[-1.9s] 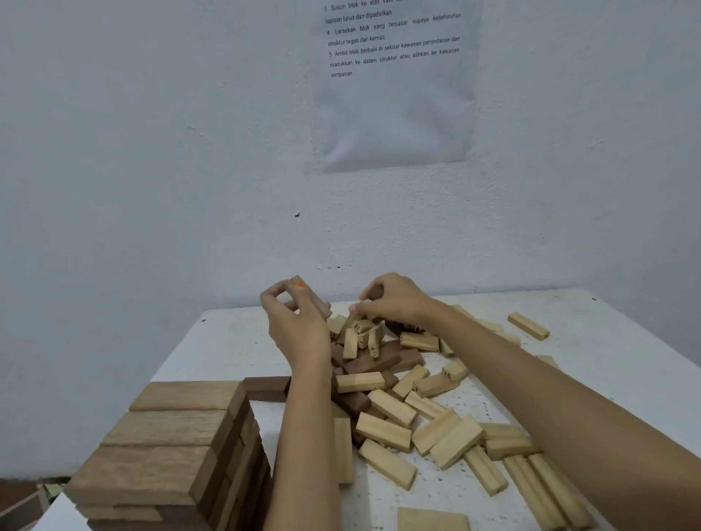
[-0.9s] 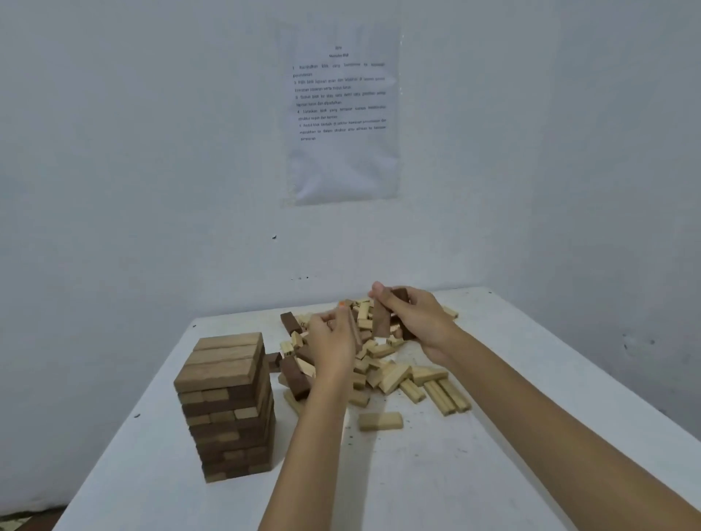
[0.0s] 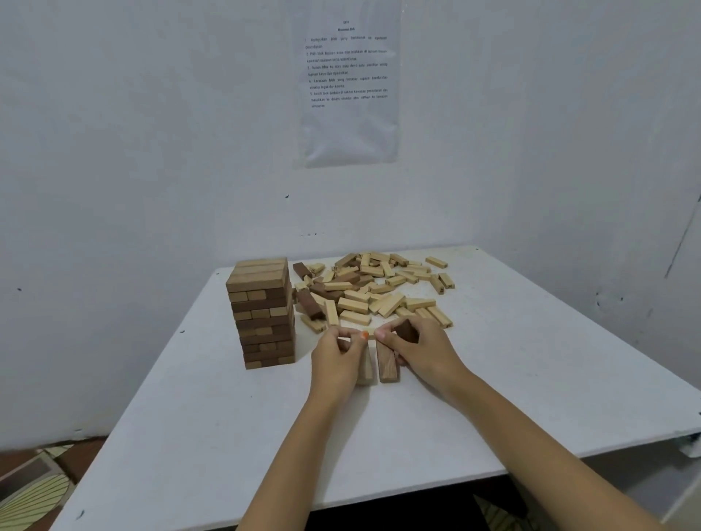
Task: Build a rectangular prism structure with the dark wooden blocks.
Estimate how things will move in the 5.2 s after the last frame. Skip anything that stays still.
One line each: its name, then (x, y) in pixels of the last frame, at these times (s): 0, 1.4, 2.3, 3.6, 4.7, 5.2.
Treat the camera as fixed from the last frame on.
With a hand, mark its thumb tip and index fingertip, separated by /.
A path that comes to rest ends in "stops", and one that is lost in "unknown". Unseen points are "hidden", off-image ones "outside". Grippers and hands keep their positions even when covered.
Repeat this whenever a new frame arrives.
pale tan wooden block: (366, 365) (378, 365) (377, 363) (378, 360) (357, 306) (259, 240)
medium brown wooden block: (387, 361) (392, 361) (392, 362) (394, 360) (376, 305) (282, 240)
dark brown wooden block: (404, 338) (406, 356) (408, 359) (411, 358) (396, 303) (303, 238)
left hand: (360, 329)/(360, 333) (367, 334)/(365, 337) (394, 382)/(374, 335) (392, 382)/(384, 327) (375, 335)/(366, 266) (277, 263)/(275, 203)
right hand: (373, 330)/(377, 334) (406, 328)/(415, 342) (406, 381)/(397, 334) (404, 383)/(392, 327) (388, 335)/(376, 262) (285, 261)/(283, 205)

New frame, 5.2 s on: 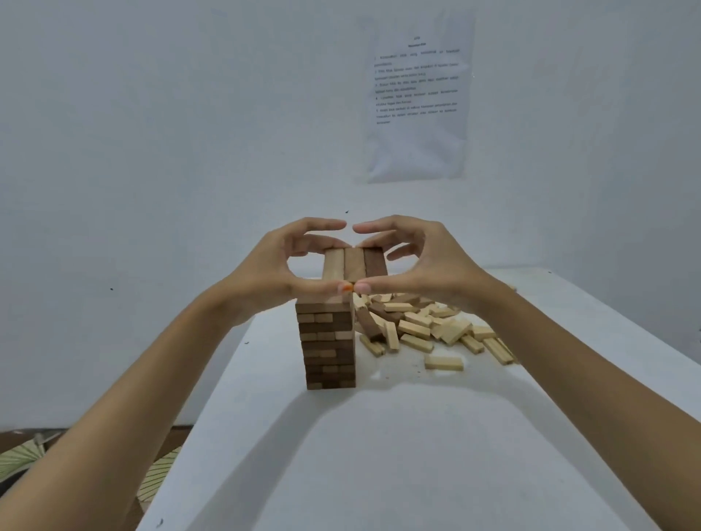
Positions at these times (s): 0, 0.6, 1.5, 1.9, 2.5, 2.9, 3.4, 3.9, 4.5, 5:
pale tan wooden block: (334, 266) (306, 282) stops
medium brown wooden block: (354, 265) (324, 282) stops
dark brown wooden block: (375, 264) (342, 281) stops
left hand: (350, 290)/(348, 227) (315, 301)/(322, 255) (314, 307)/(314, 250) (321, 305)/(320, 251) (321, 307)/(322, 263) (323, 305)/(322, 264) (324, 306)/(322, 261) (289, 240)/(300, 225) (428, 252)/(438, 244) (416, 289)/(417, 284)
right hand: (358, 289)/(356, 229) (324, 298)/(325, 254) (338, 302)/(338, 257) (331, 301)/(334, 256) (331, 304)/(334, 256) (330, 304)/(332, 258) (329, 302)/(330, 258) (359, 249)/(343, 241) (434, 244)/(417, 237) (458, 276)/(442, 275)

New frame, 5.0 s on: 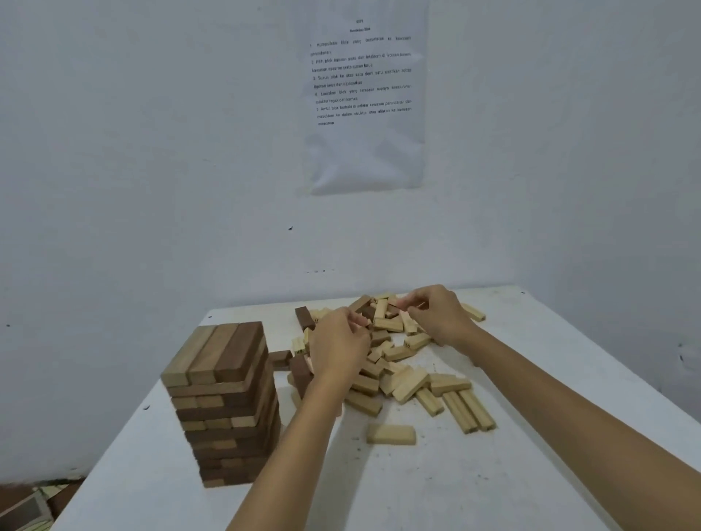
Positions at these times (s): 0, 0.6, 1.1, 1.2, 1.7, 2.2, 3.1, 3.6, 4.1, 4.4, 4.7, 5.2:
reddish brown wooden block: hidden hidden (350, 299) (344, 297) (329, 298) (323, 297) (328, 295) (372, 336) (367, 474) (369, 485) (371, 484) (376, 488)
light brown wooden block: hidden hidden hidden hidden hidden hidden (365, 288) (422, 351) (413, 475) (408, 482) stops
brown wooden block: hidden hidden (393, 312) (391, 311) (387, 311) (377, 293) (368, 275) (445, 335) (437, 428) (432, 438) (444, 423) (450, 482)
left hand: (363, 329)/(365, 323) (359, 328)/(351, 316) (361, 292)/(345, 293) (354, 290)/(338, 291) (339, 289)/(333, 293) (331, 287)/(329, 294) (337, 288)/(342, 296) (380, 316)/(374, 316) (375, 421)/(370, 431) (378, 432)/(373, 431) (373, 435)/(372, 431) (372, 463)/(387, 436)
right hand: (417, 308)/(398, 306) (391, 303)/(404, 317) (390, 314)/(400, 317) (393, 320)/(401, 318) (378, 305)/(390, 311) (381, 289)/(383, 292) (362, 283)/(363, 275) (412, 324)/(413, 344) (395, 424)/(402, 435) (394, 433)/(402, 434) (415, 414)/(414, 425) (422, 438)/(431, 435)

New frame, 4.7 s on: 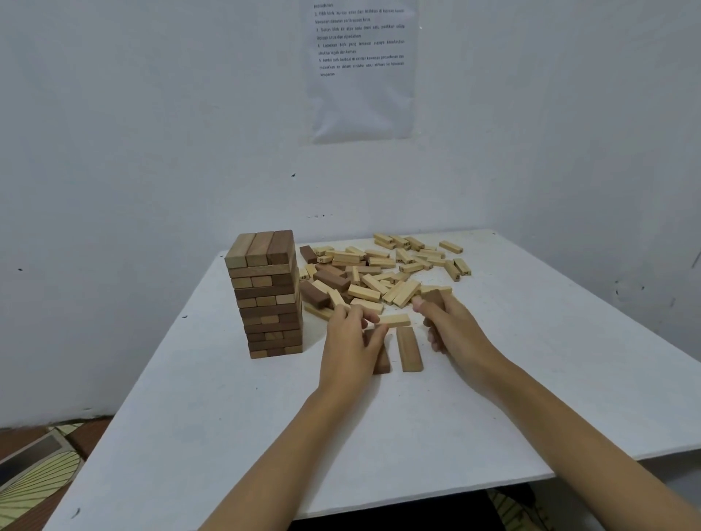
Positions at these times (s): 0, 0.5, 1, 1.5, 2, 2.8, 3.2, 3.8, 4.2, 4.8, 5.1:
reddish brown wooden block: (379, 353) (383, 355) (394, 355) (402, 364) (404, 370) (404, 366) (405, 366) (406, 366) (406, 367) (423, 322) (397, 255)
light brown wooden block: (409, 348) (409, 348) (409, 347) (404, 349) (399, 353) (403, 350) (403, 350) (403, 350) (403, 352) (416, 308) (390, 239)
brown wooden block: (434, 304) (437, 351) (431, 351) (413, 339) (401, 340) (399, 338) (400, 338) (400, 337) (400, 339) (411, 297) (384, 229)
left hand: (380, 318)/(378, 317) (380, 338)/(390, 320) (390, 333)/(398, 319) (392, 358)/(381, 338) (404, 385)/(362, 336) (394, 371)/(370, 327) (399, 379)/(366, 321) (401, 382)/(382, 316) (397, 383)/(382, 325) (414, 338)/(396, 288) (390, 269)/(371, 219)
right hand: (413, 297)/(411, 306) (417, 319)/(422, 321) (402, 371)/(423, 314) (417, 378)/(405, 314) (420, 379)/(423, 318) (422, 371)/(424, 325) (420, 372)/(425, 318) (418, 379)/(407, 321) (420, 379)/(406, 325) (440, 335)/(420, 286) (417, 267)/(397, 218)

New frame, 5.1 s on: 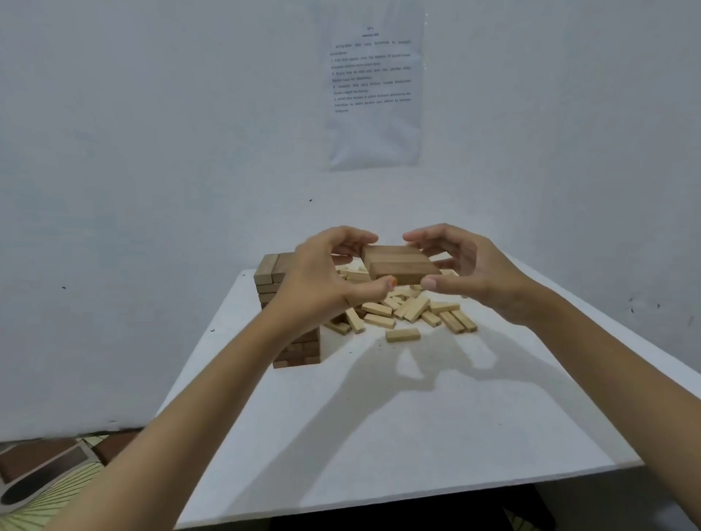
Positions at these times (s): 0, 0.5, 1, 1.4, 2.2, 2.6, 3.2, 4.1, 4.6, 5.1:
reddish brown wooden block: (404, 273) (296, 235) (281, 261) stops
light brown wooden block: (398, 258) (296, 224) (282, 249) stops
brown wooden block: (392, 250) (296, 217) (284, 241) stops
left hand: (397, 284)/(381, 241) (282, 246)/(283, 209) (267, 273)/(268, 231) (267, 274)/(269, 232) (244, 247)/(248, 230) (252, 262)/(256, 245) (256, 262)/(267, 245) (375, 268)/(383, 250) (358, 270)/(364, 266) (358, 278)/(367, 277)
right hand: (421, 283)/(404, 240) (314, 240)/(314, 199) (295, 263)/(298, 226) (296, 264)/(299, 229) (312, 264)/(319, 230) (299, 266)/(315, 237) (299, 265)/(314, 238) (402, 242)/(385, 235) (389, 276)/(383, 277) (393, 279)/(394, 275)

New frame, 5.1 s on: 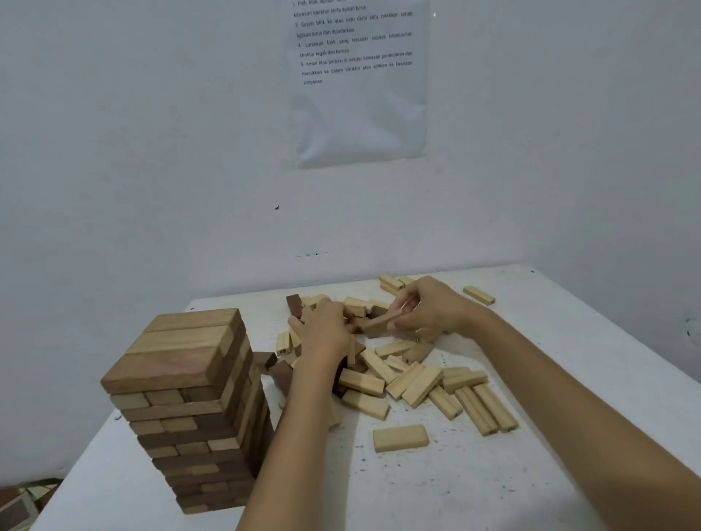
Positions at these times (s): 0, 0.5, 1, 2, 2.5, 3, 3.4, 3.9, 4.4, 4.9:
orange-brown wooden block: hidden (363, 313) (351, 297) (399, 409) (388, 526) (387, 528) (386, 527) outside outside outside
dark reddish wooden block: (379, 311) (379, 311) (376, 324) (431, 382) (422, 504) (420, 521) (420, 521) (420, 521) (428, 523) outside
grayish brown wooden block: (382, 321) (416, 281) (382, 303) (462, 360) (453, 478) (462, 464) (452, 508) outside outside outside
left hand: (341, 320)/(354, 317) (363, 317)/(357, 305) (352, 296)/(354, 293) (396, 366)/(388, 359) (391, 475)/(390, 464) (383, 474)/(380, 462) (371, 484)/(374, 463) outside/(386, 468) outside/(401, 467) outside/(409, 477)
right hand: (388, 327)/(389, 319) (405, 277)/(403, 282) (373, 318)/(392, 315) (436, 354)/(426, 360) (419, 464)/(409, 455) (448, 452)/(436, 450) (418, 483)/(438, 440) outside/(432, 460) outside/(429, 449) outside/(424, 473)

